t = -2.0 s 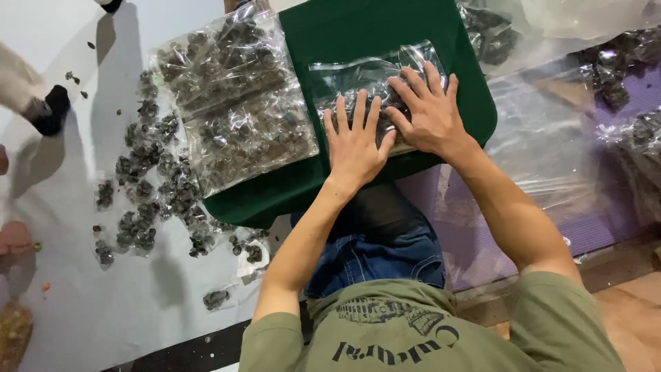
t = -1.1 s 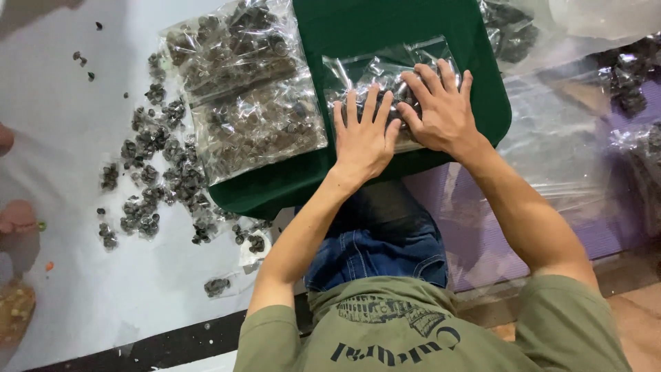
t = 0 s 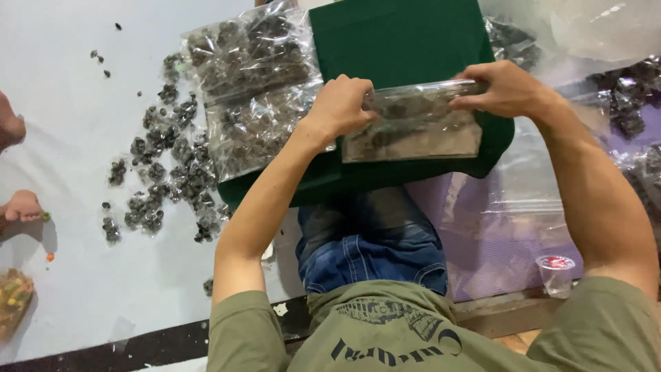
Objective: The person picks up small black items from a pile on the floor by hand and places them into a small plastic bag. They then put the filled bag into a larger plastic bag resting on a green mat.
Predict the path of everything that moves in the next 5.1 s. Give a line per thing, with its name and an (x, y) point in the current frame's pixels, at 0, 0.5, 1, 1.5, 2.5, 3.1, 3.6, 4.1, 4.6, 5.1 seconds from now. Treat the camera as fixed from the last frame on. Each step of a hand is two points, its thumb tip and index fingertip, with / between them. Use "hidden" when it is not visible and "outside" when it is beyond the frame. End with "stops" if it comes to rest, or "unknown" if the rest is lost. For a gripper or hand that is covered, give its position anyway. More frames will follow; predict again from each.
large clear bag filled with black items: (411, 120) (328, 141) (262, 116) (266, 115) (267, 119) (269, 119) (274, 113) (278, 133) stops
large clear plastic bag: hidden hidden hidden hidden hidden hidden hidden (546, 157) (545, 164) (521, 194)
left hand: (372, 118)/(363, 105) (262, 134)/(247, 119) (208, 105)/(185, 95) (257, 110)/(245, 88) (258, 111)/(246, 91) (259, 112)/(248, 92) (256, 107)/(244, 88) (315, 180)/(311, 160) (358, 219)/(361, 207) (433, 282)/(433, 212)
right hand: (457, 107)/(456, 88) (368, 84)/(368, 78) (294, 64)/(311, 49) (262, 122)/(255, 94) (263, 120)/(257, 95) (265, 120)/(260, 95) (346, 238)/(332, 236) (508, 175)/(532, 162) (533, 182)/(534, 185) (503, 224)/(494, 217)

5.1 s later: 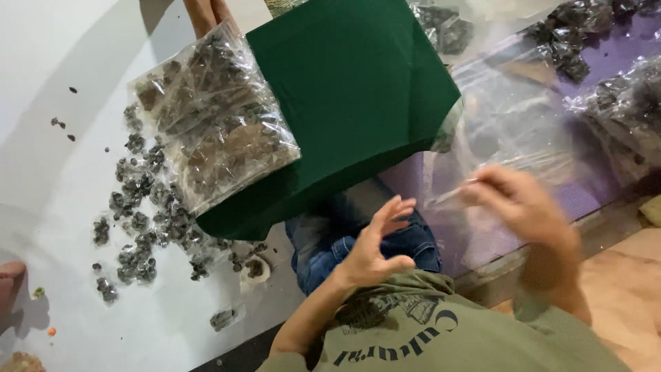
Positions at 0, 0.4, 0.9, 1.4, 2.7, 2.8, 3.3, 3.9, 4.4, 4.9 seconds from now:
large clear plastic bag: (480, 160) (411, 175) (397, 201) (383, 164) (355, 91) (361, 87) (349, 84) (350, 80) (367, 67) (363, 69)
left hand: (415, 266)/(400, 198) (386, 220)/(377, 194) (354, 237)/(352, 205) (319, 176)/(333, 132) (397, 184)/(387, 139) (388, 173)/(388, 142) (380, 153)/(371, 137) (373, 143)/(371, 140) (372, 160)/(367, 132) (187, 255)/(184, 252)
right hand: (472, 194)/(462, 188) (420, 209)/(409, 210) (436, 197)/(433, 190) (455, 177)/(457, 170) (427, 107)/(437, 75) (429, 103)/(439, 74) (424, 102)/(428, 77) (394, 149)/(391, 150) (385, 191)/(382, 180) (352, 228)/(349, 227)

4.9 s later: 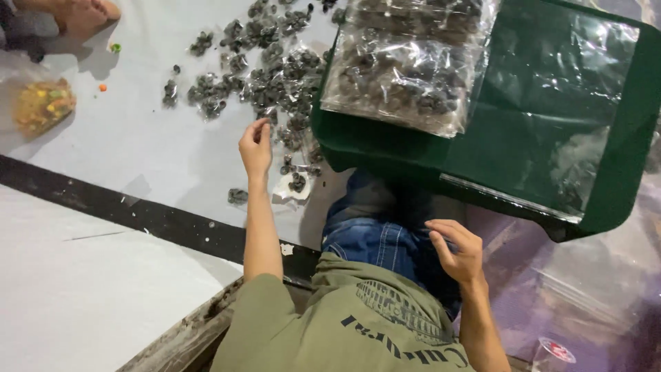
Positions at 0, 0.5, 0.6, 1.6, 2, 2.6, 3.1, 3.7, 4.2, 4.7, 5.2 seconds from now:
small plastic packet of black items: hidden hidden hidden hidden hidden hidden hidden hidden (295, 131) (277, 118) (301, 186)
left hand: (269, 125)/(267, 121) (309, 140)/(301, 133) (314, 144)/(299, 134) (288, 124)/(279, 119) (283, 122)/(278, 115) (291, 123)/(270, 100) (305, 138)/(300, 131) (307, 131)/(300, 121) (304, 132)/(297, 125) (281, 112)/(282, 110) (292, 188)/(300, 185)
right hand: (431, 230)/(429, 227) (440, 225)/(434, 221) (440, 226)/(434, 222) (456, 229)/(454, 224) (455, 229)/(454, 226) (456, 229)/(455, 227) (457, 229)/(457, 225) (458, 229)/(457, 225) (456, 228)/(456, 226) (461, 231)/(461, 227) (418, 246)/(412, 233)

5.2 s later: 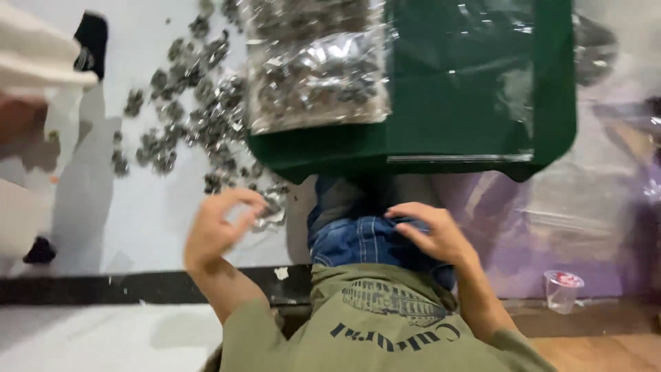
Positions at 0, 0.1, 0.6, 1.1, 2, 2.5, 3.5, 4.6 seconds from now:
small plastic packet of black items: (266, 207) (318, 219) (388, 215) (395, 214) (402, 217) (403, 210) (449, 212) (438, 182)
left hand: (259, 212)/(265, 206) (312, 218)/(316, 219) (382, 231)/(385, 200) (386, 209)/(395, 210) (398, 218)/(396, 216) (398, 221)/(406, 205) (430, 190)/(437, 179) (432, 158)/(432, 155)
right hand: (400, 225)/(390, 214) (378, 238)/(371, 211) (400, 211)/(396, 210) (401, 213)/(405, 216) (414, 211)/(411, 220) (407, 222)/(411, 206) (458, 218)/(470, 199) (428, 196)/(441, 179)

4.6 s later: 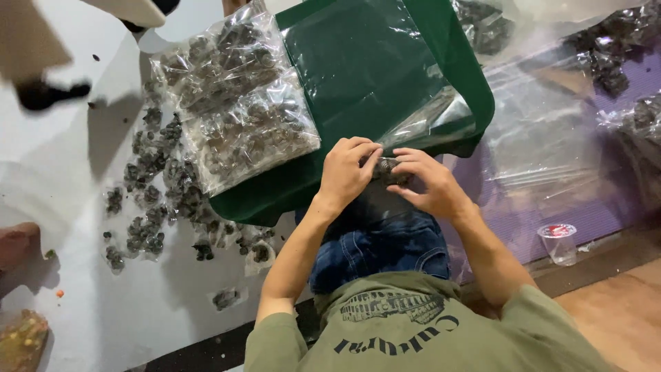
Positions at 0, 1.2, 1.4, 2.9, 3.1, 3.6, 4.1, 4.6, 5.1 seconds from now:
large clear plastic bag: (374, 74) (377, 70) (376, 72) (397, 74) (398, 75) (396, 73) (397, 69) (400, 66) (401, 73)
small plastic packet of black items: (390, 170) (396, 140) (396, 129) (386, 105) (386, 109) (376, 105) (366, 88) (365, 78) (363, 84)
left hand: (382, 151)/(381, 148) (392, 134)/(392, 128) (394, 132)/(393, 122) (384, 158)/(378, 137) (420, 182)/(419, 165) (425, 179)/(410, 145) (420, 181)/(411, 145) (418, 177)/(406, 151) (390, 127)/(388, 120)
right hand: (388, 186)/(391, 168) (392, 149)/(388, 128) (392, 138)/(387, 112) (393, 126)/(396, 91) (398, 120)/(387, 92) (391, 124)/(384, 98) (369, 121)/(367, 91) (361, 111)/(364, 72) (365, 119)/(371, 84)

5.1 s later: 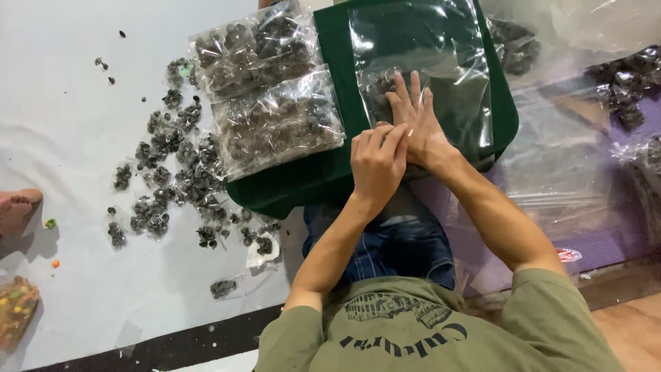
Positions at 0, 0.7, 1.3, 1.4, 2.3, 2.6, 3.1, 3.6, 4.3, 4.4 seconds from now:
small plastic packet of black items: (381, 89) (382, 78) (374, 79) (374, 77) (369, 52) (364, 49) (362, 48) (366, 51) (356, 24) (357, 24)
left hand: (408, 130)/(407, 123) (438, 185)/(434, 166) (437, 190)/(427, 152) (438, 191)/(427, 152) (441, 188)/(426, 153) (442, 188)/(427, 154) (418, 150)/(423, 125) (424, 141)/(428, 128) (422, 145)/(427, 134) (433, 143)/(428, 128)
right hand: (380, 123)/(389, 90) (386, 115)/(387, 87) (378, 115)/(380, 85) (376, 114)/(379, 87) (367, 88)/(369, 61) (365, 83)/(367, 52) (364, 89)/(370, 61) (368, 79)/(373, 53) (363, 64)/(359, 32) (364, 64)/(360, 30)

